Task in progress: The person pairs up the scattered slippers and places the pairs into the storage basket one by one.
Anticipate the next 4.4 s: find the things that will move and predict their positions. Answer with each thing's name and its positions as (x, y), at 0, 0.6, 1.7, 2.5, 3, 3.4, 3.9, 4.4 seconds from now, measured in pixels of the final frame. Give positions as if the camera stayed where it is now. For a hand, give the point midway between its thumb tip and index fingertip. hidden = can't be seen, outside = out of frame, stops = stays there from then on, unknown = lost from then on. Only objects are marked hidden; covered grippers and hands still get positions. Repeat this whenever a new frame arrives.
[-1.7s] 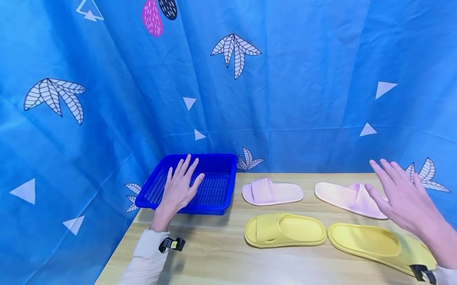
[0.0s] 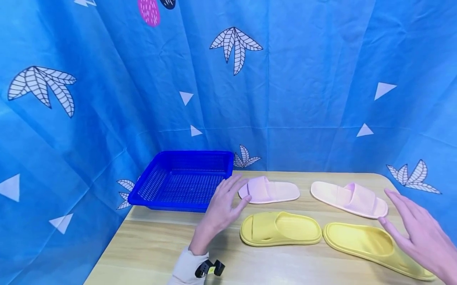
yellow slipper: (281, 229) (281, 229) (281, 229) (283, 229) (283, 229) (280, 225) (278, 217) (271, 207)
yellow slipper: (375, 247) (375, 247) (375, 247) (369, 243) (369, 244) (372, 241) (374, 229) (371, 217)
left hand: (247, 189) (261, 202) (269, 222) (273, 231) (272, 230) (269, 225) (265, 219) (257, 209)
right hand: (382, 203) (384, 216) (381, 238) (381, 247) (380, 246) (383, 243) (383, 233) (380, 221)

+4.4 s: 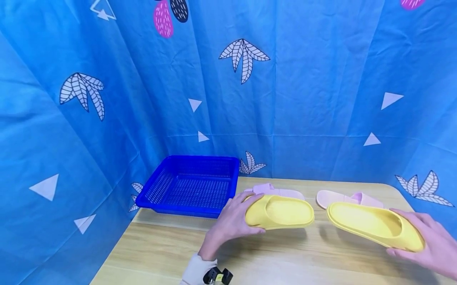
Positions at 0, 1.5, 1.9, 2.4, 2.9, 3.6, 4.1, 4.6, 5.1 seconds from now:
yellow slipper: (276, 212) (247, 192) (244, 191) (247, 192) (251, 195) (254, 197) (258, 199) (260, 201) (262, 202)
yellow slipper: (378, 226) (352, 197) (346, 199) (339, 200) (331, 203) (323, 205) (318, 206) (314, 207) (310, 207)
left hand: (261, 213) (233, 195) (231, 195) (233, 196) (237, 199) (240, 201) (244, 202) (245, 204) (247, 205)
right hand: (388, 231) (361, 203) (354, 204) (349, 206) (342, 208) (335, 210) (332, 209) (328, 210) (324, 210)

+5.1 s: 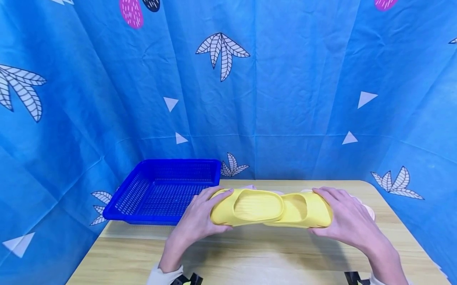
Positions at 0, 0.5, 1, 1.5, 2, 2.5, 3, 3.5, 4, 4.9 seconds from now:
yellow slipper: (246, 207) (250, 208) (253, 209) (254, 210) (259, 213) stops
yellow slipper: (295, 210) (294, 211) (293, 213) (293, 214) (292, 216) (291, 216) (289, 216) (288, 215) (285, 215) (279, 215)
left hand: (230, 211) (234, 212) (237, 214) (238, 214) (242, 217) (243, 217) (244, 217) (245, 217) stops
right hand: (309, 212) (306, 212) (302, 213) (301, 214) (296, 216) (295, 216) (293, 216) (291, 215) (287, 216) (281, 215)

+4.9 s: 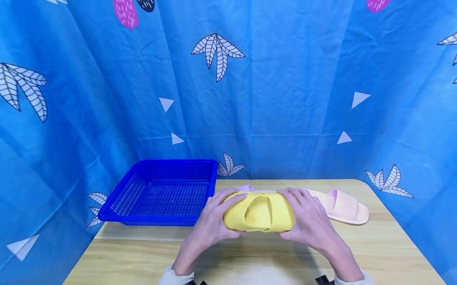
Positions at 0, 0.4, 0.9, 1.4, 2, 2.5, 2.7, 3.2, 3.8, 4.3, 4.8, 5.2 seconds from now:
yellow slipper: (256, 212) (257, 212) (256, 212) (254, 209) (255, 206) (257, 204) (257, 204) (257, 203) (257, 204) (256, 204) (256, 204) (254, 199)
yellow slipper: (275, 214) (274, 214) (274, 213) (274, 212) (276, 210) (278, 209) (279, 209) (279, 209) (279, 209) (278, 209) (277, 209) (275, 204)
left hand: (244, 216) (245, 217) (244, 216) (236, 214) (219, 209) (196, 202) (187, 203) (168, 206) (148, 209) (143, 212) (143, 219) (143, 218)

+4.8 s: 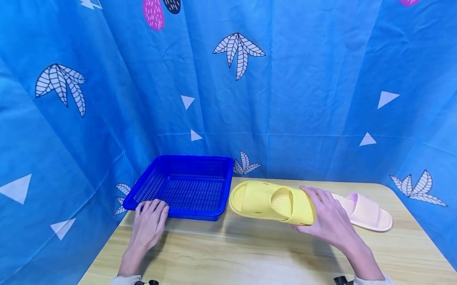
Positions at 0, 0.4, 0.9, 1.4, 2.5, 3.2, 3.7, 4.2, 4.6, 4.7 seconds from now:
yellow slipper: (272, 202) (270, 197) (260, 191) (244, 181) (204, 178) (185, 178) (180, 184) (178, 191) stops
yellow slipper: (293, 207) (291, 203) (281, 199) (263, 190) (219, 182) (199, 181) (193, 186) (190, 193) stops
right hand: (295, 209) (294, 204) (282, 199) (264, 190) (225, 183) (203, 183) (196, 189) (192, 195) stops

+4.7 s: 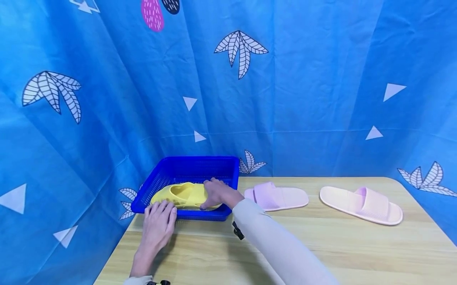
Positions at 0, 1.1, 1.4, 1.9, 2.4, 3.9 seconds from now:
left hand: (171, 210) (171, 210) (171, 209) (172, 209) (179, 203) (213, 188)
right hand: (199, 198) (202, 193) (206, 191) (216, 192) (226, 194) (268, 192)

